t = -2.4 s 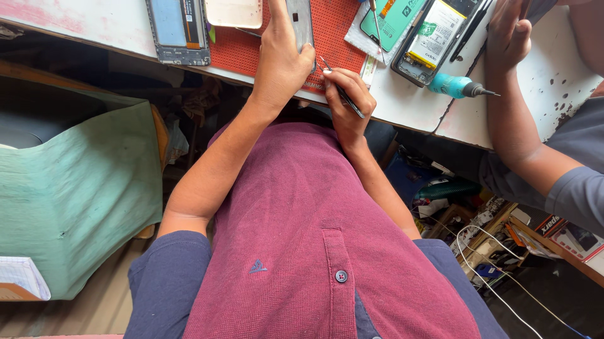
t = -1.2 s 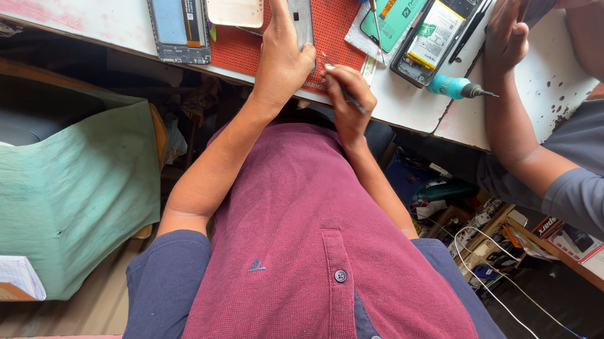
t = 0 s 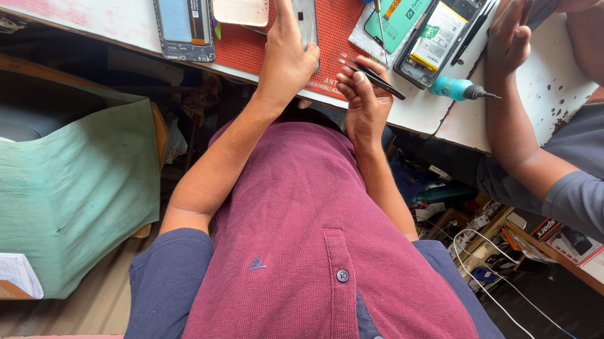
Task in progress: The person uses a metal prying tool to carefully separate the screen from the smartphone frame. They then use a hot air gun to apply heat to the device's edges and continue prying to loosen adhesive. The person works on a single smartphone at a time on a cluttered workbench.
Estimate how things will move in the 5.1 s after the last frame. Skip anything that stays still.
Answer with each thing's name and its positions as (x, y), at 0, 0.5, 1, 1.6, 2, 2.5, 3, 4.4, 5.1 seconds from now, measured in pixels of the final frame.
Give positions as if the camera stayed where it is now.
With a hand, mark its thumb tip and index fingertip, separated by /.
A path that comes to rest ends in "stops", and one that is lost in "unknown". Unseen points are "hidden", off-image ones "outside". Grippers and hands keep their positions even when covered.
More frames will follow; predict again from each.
thin dark metal prying tool: (377, 79) (364, 88) (351, 93) (350, 93) (350, 93) (347, 87) (348, 94) (349, 89) (348, 83)
right hand: (360, 76)/(361, 63) (341, 72)/(351, 67) (333, 80)/(333, 70) (334, 79)/(332, 70) (330, 80)/(331, 71) (328, 76)/(329, 66) (330, 79)/(330, 72) (331, 73)/(330, 64) (332, 61)/(330, 50)

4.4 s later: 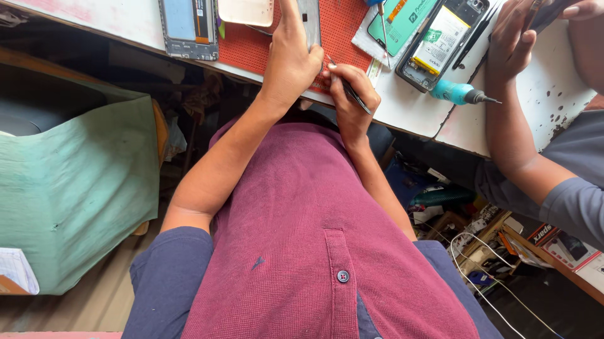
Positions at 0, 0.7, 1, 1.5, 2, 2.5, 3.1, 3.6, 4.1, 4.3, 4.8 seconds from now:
thin dark metal prying tool: (352, 92) (351, 87) (355, 81) (353, 89) (351, 88) (351, 91) (355, 90) (354, 93) (352, 92) (352, 94) (350, 79)
right hand: (334, 76)/(333, 67) (336, 64)/(334, 54) (337, 65)/(335, 57) (334, 74)/(333, 68) (333, 73)/(332, 67) (332, 78)/(331, 72) (339, 79)/(336, 72) (336, 80)/(332, 73) (335, 80)/(332, 73) (334, 81)/(332, 74) (332, 62)/(330, 54)

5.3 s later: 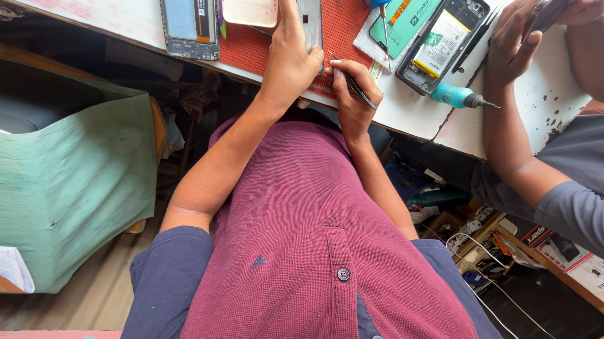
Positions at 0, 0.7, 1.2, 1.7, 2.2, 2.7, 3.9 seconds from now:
thin dark metal prying tool: (354, 86) (351, 81) stops
right hand: (337, 69)/(335, 63) (333, 64)/(331, 57) (334, 62)/(332, 53) (333, 67)/(331, 60) (336, 66)/(333, 59) (334, 62)/(332, 54) (335, 60)/(335, 50)

